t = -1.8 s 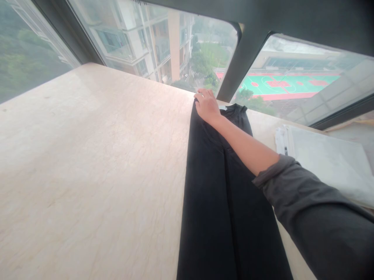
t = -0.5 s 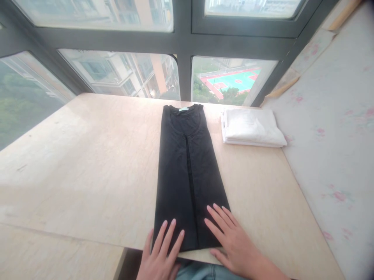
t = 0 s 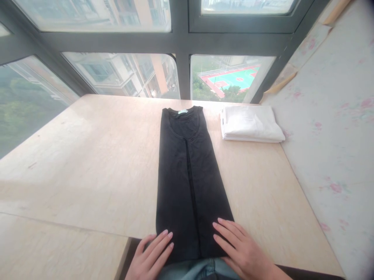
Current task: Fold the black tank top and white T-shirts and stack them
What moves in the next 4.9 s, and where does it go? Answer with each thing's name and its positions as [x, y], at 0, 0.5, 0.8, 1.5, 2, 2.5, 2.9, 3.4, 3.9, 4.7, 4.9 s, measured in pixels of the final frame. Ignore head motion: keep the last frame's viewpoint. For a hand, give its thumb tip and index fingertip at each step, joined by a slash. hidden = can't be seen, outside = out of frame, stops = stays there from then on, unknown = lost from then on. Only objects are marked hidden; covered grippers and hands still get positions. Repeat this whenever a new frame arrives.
black tank top: [188, 177] [190, 172] [187, 158] [187, 156] [187, 154] [188, 167] [188, 165] [188, 168] [188, 169] [189, 173] [190, 173]
right hand: [229, 251]/[213, 239] [248, 226]/[235, 220] [209, 144]/[206, 138] [215, 151]/[211, 144] [198, 178]/[194, 165] [205, 197]/[200, 180] [199, 177]/[192, 168] [198, 174]/[195, 162] [207, 185]/[202, 174] [235, 206]/[220, 202] [234, 204]/[221, 201]

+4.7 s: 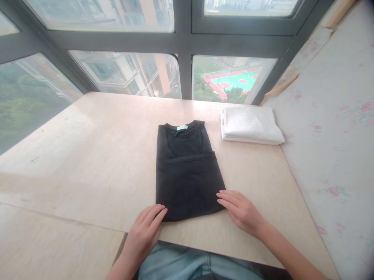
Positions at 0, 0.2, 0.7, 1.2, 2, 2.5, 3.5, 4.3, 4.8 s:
black tank top: [188, 171] [188, 172] [191, 182] [191, 178] [189, 167] [189, 166] [198, 185] [212, 201] [216, 206]
left hand: [156, 218]/[168, 210] [156, 217]/[166, 211] [154, 236]/[162, 230] [157, 160]/[158, 157] [160, 149]/[161, 147] [172, 152]/[171, 143] [189, 174]/[181, 160] [182, 185]/[175, 178] [191, 191]/[188, 192]
right hand: [231, 206]/[217, 201] [231, 203]/[218, 200] [244, 216]/[232, 212] [220, 150]/[215, 145] [209, 141]/[208, 136] [205, 148]/[200, 138] [210, 171]/[214, 158] [240, 186]/[252, 180] [248, 198]/[249, 195]

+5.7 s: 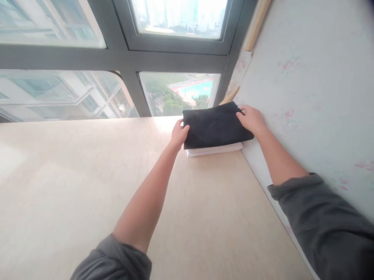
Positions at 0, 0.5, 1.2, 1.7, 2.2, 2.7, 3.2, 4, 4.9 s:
black tank top: [215, 127] [209, 131] [209, 131] [213, 135] stops
left hand: [191, 129]/[187, 122] [189, 140]/[184, 130] [209, 148]/[204, 139] [177, 192]/[175, 178] [184, 212]/[179, 194] [184, 222]/[182, 202] [186, 221]/[185, 206] [184, 222]/[180, 203] [185, 223]/[183, 208]
right hand: [238, 116]/[239, 112] [235, 131]/[233, 125] [222, 136]/[220, 132] [229, 177]/[231, 168] [197, 207]/[194, 193] [194, 216]/[186, 201] [194, 215]/[186, 208] [195, 215]/[190, 202] [195, 214]/[191, 208]

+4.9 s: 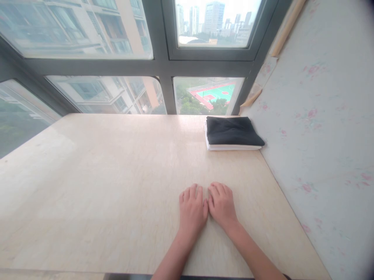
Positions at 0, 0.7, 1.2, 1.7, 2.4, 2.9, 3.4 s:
left hand: [203, 200]/[202, 188] [202, 199]/[201, 187] [202, 199]/[200, 186] [203, 194]/[205, 184] [195, 178]/[196, 178] stops
right hand: [212, 195]/[208, 190] [213, 194]/[209, 186] [213, 195]/[208, 186] [216, 189]/[211, 183] [230, 133]/[231, 130] [233, 132]/[233, 133] [238, 128]/[239, 129]

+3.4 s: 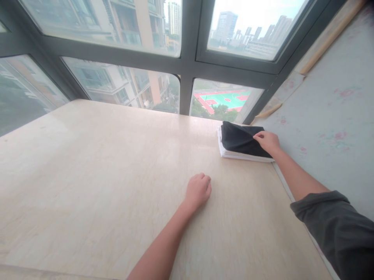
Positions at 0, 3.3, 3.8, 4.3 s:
black tank top: [244, 139] [122, 189] [124, 188] [126, 188]
left hand: [208, 185]/[210, 185] [136, 189]/[128, 169] unknown
right hand: [254, 137]/[254, 138] [254, 181]/[247, 179] [254, 181]/[247, 179] [257, 180]/[251, 178]

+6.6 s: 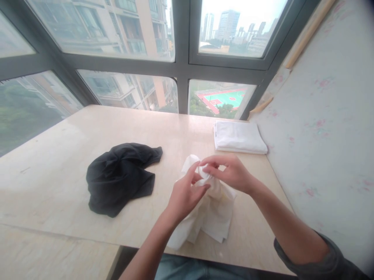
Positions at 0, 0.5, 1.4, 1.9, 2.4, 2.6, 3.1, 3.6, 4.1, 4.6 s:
cream-white T-shirt: [206, 206] [171, 176] [140, 165] [125, 162] [109, 158] [118, 169] stops
left hand: [204, 185]/[202, 167] [152, 118]/[154, 120] [133, 155]/[126, 150] unknown
right hand: [208, 164]/[202, 163] [232, 175]/[228, 174] [232, 176]/[228, 174] [233, 176]/[228, 174] [233, 176]/[228, 174] [233, 176]/[228, 174] [236, 167]/[232, 167] [240, 139]/[238, 134] [242, 136]/[241, 136] [252, 121]/[251, 120]

